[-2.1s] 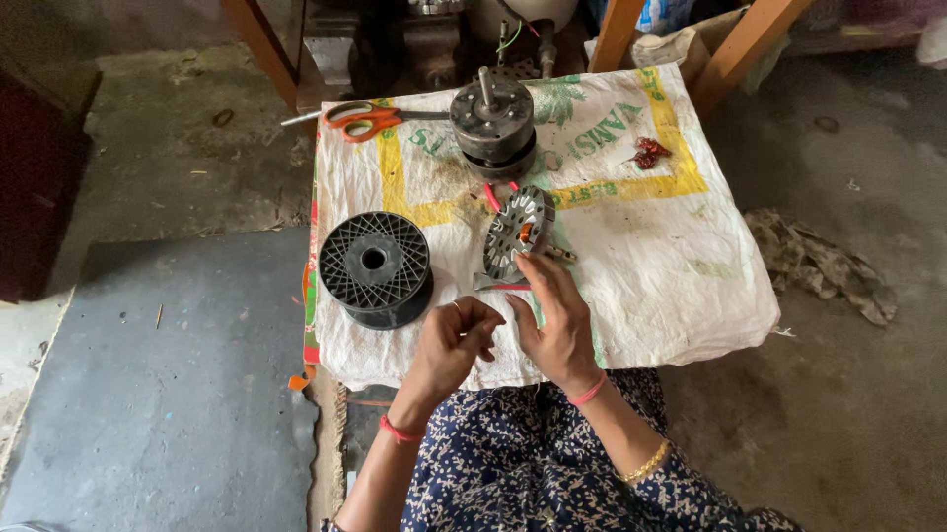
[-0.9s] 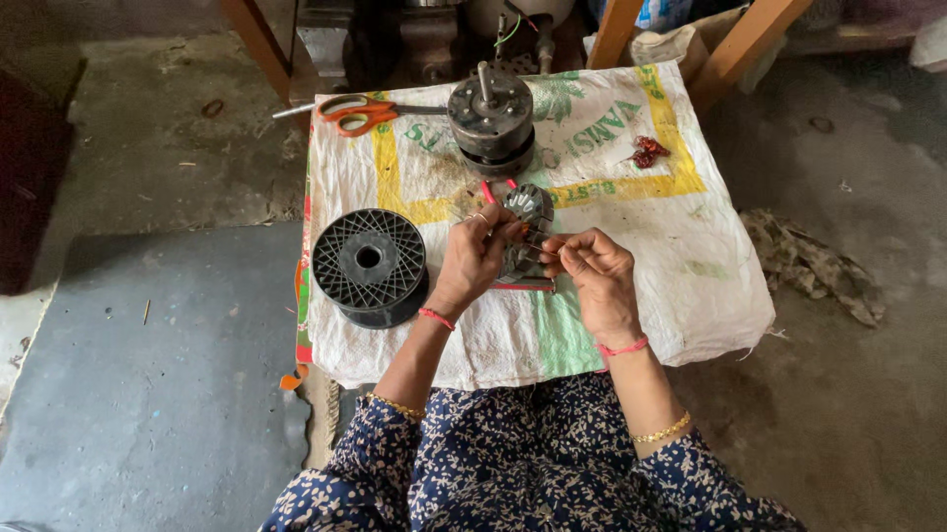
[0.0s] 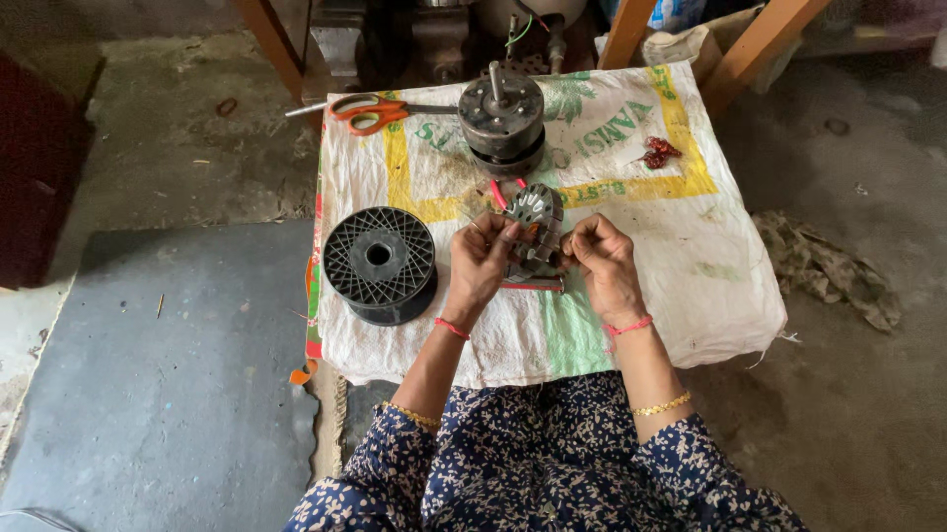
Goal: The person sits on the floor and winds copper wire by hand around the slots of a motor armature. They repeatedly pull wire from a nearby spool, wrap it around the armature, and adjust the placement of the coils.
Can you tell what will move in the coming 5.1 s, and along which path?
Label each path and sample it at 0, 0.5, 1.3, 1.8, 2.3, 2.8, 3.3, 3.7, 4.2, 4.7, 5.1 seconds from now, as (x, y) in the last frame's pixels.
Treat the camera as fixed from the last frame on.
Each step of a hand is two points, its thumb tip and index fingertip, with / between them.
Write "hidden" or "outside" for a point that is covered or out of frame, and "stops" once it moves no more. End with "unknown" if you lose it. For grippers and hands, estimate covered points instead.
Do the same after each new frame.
thin copper wire: (542, 241) (527, 226) (531, 205) (512, 199) (483, 251) (501, 277) (532, 262) (552, 240) (541, 218) (505, 225) (489, 264)
left hand: (515, 227)/(520, 230) (513, 209)/(526, 218) (526, 189)/(523, 207) (504, 184)/(510, 196) (475, 241)/(472, 253) (496, 278)/(501, 283) (531, 240)/(526, 241) (539, 227)/(531, 223) (536, 208)/(527, 208) (503, 229)/(493, 230) (485, 262)/(478, 270)
right hand: (574, 237)/(575, 243) (572, 245)/(575, 247) (577, 240)/(579, 239) (575, 240)/(578, 237) (571, 249)/(576, 250) (517, 290)/(511, 268) (540, 277)/(542, 268) (564, 249)/(566, 246) (573, 244)/(570, 244) (562, 244)/(561, 245) (578, 248)/(582, 246)

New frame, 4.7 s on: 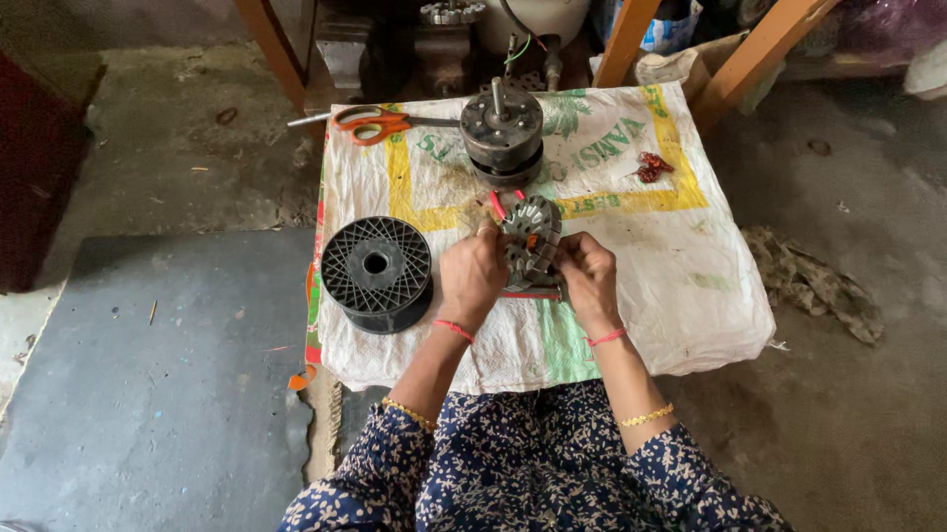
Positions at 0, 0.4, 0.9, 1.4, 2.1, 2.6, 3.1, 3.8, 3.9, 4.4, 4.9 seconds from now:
thin copper wire: (500, 233) (485, 271) (520, 286) (551, 251) (533, 239) (519, 213) (503, 197) (489, 226) (470, 255) (492, 297) (534, 278)
left hand: (499, 237)/(489, 238) (481, 268)/(475, 276) (520, 267)/(519, 263) (530, 235)/(525, 232) (520, 230)/(513, 233) (509, 202)/(518, 214) (500, 182)/(503, 195) (483, 223)/(477, 225) (467, 254)/(463, 258) (489, 309)/(489, 317) (525, 252)/(518, 257)
right hand: (556, 252)/(555, 253) (571, 255)/(575, 253) (527, 296)/(525, 288) (572, 256)/(577, 259) (576, 266)/(584, 268) (569, 250)/(579, 253) (568, 246)/(576, 248) (564, 253)/(574, 253) (568, 247)/(580, 252) (497, 311)/(490, 293) (543, 288)/(544, 282)

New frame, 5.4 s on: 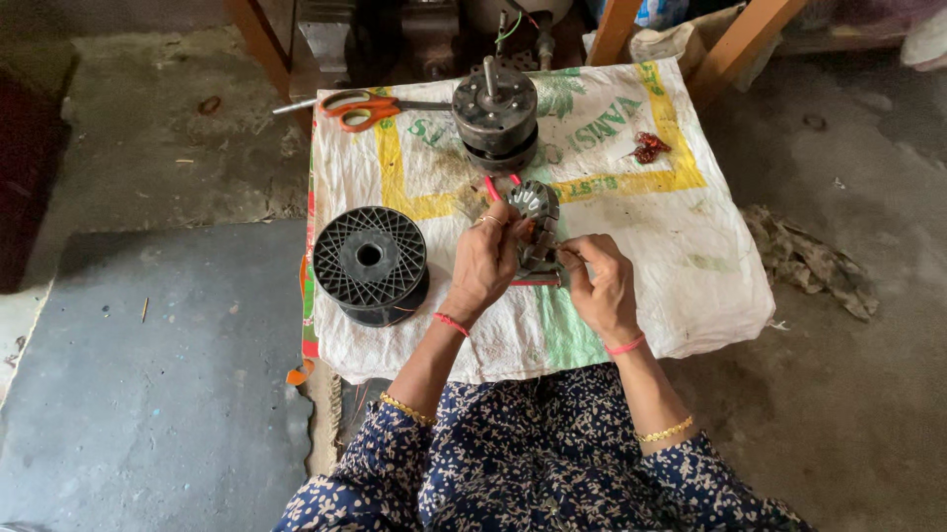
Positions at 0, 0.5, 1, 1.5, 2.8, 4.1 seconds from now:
thin copper wire: (545, 245) (544, 241) (526, 190) (492, 213) (540, 262) (508, 210)
left hand: (522, 219)/(515, 222) (524, 222)/(515, 229) (535, 188)/(517, 199) (493, 212)/(477, 218) (530, 250)/(524, 247) (505, 206)/(499, 210)
right hand: (567, 250)/(568, 246) (563, 253)/(567, 251) (578, 224)/(579, 232) (569, 243)/(573, 243) (551, 273)/(554, 273) (562, 246)/(572, 244)

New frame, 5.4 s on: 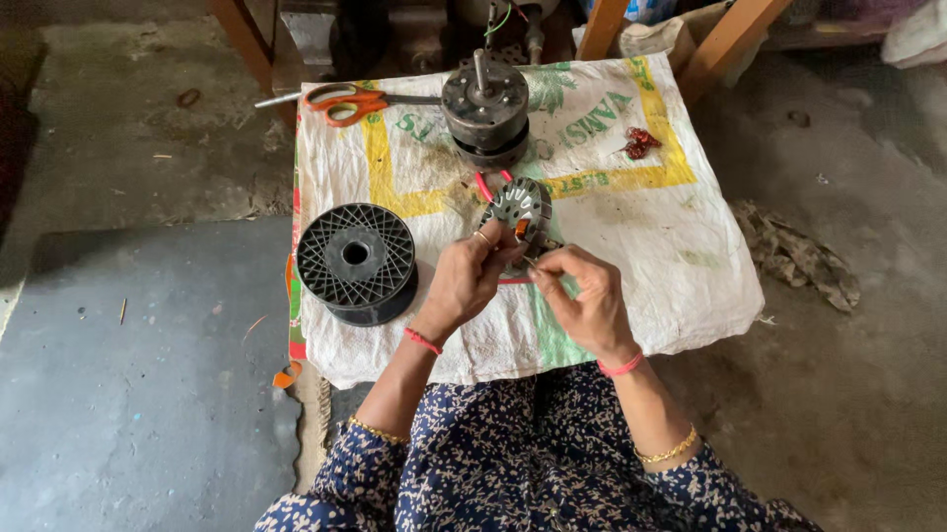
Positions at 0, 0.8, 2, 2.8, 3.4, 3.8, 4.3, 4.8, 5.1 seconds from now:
thin copper wire: (527, 262) (549, 243) (492, 210) (490, 224) (480, 251) (510, 278) (524, 248) (546, 239) (548, 239)
left hand: (512, 252)/(503, 249) (535, 240)/(537, 235) (480, 205)/(477, 210) (488, 230)/(486, 225) (476, 247)/(475, 254) (513, 292)/(513, 282) (522, 236)/(513, 236) (531, 214)/(520, 211) (542, 220)/(528, 216)
right hand: (537, 273)/(541, 275) (564, 254)/(575, 254) (549, 244)/(559, 235) (535, 283)/(543, 266) (536, 284)/(557, 249) (520, 288)/(509, 256) (533, 258)/(530, 255) (558, 247)/(561, 246) (562, 251)/(565, 249)

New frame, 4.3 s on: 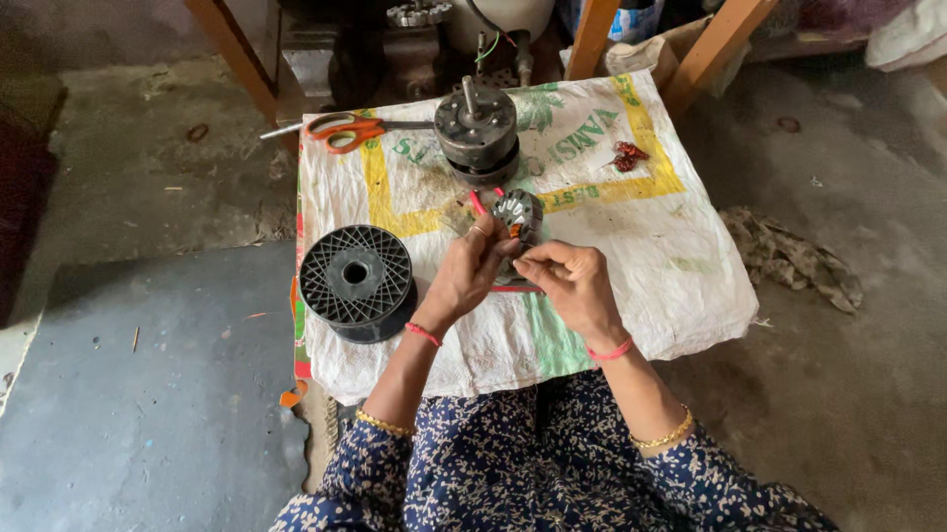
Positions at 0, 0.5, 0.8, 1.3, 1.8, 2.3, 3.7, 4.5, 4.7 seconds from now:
thin copper wire: (513, 257) (534, 247) (536, 248) (504, 212) (465, 264) (486, 296) (490, 298) (500, 284) (489, 287)
left hand: (511, 246)/(503, 246) (518, 224)/(507, 222) (528, 229)/(514, 226) (504, 208)/(492, 207) (460, 256)/(454, 263) (486, 305)/(476, 311) (494, 318)/(483, 319) (484, 295)/(512, 260) (479, 290)/(507, 265)
right hand: (522, 267)/(519, 264) (547, 255)/(549, 254) (551, 259)/(554, 257) (554, 245)/(557, 252) (551, 252)/(559, 263) (512, 296)/(499, 271) (507, 307)/(491, 284) (512, 295)/(504, 292) (498, 293)/(494, 289)

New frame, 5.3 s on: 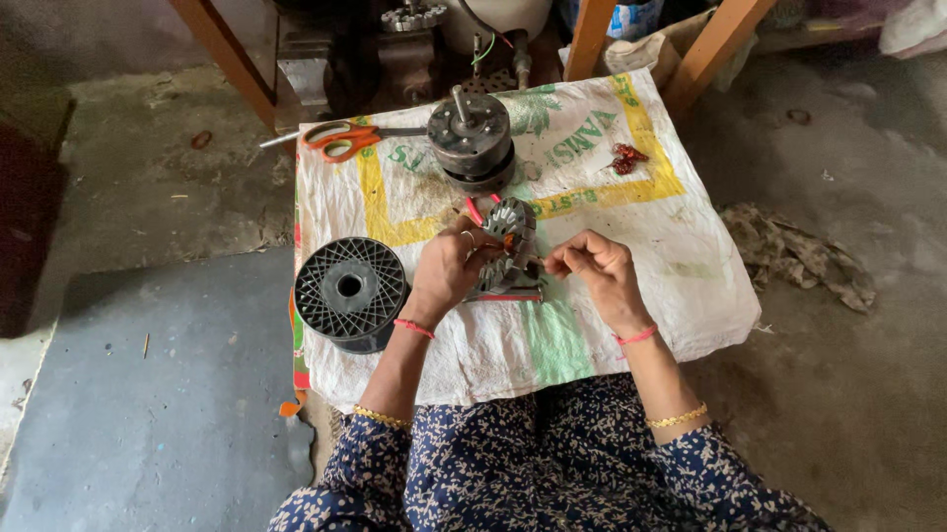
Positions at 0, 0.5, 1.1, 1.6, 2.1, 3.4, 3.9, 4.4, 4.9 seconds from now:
thin copper wire: (525, 256) (508, 230) (492, 203) (485, 268) (492, 297) (525, 255) (491, 221) (467, 222) (492, 306)
left hand: (501, 251)/(501, 244) (486, 230)/(497, 246) (486, 188)/(494, 214) (485, 267)/(473, 280) (456, 267)/(473, 287) (497, 228)/(491, 240) (455, 190)/(471, 210) (458, 221)/(463, 241) (456, 287)/(472, 312)
right hand: (570, 252)/(561, 258) (561, 248)/(554, 252) (547, 240)/(547, 241) (557, 243)/(555, 240) (504, 302)/(497, 290) (546, 269)/(545, 265) (542, 236)/(543, 239) (538, 248)/(534, 248) (514, 301)/(501, 281)

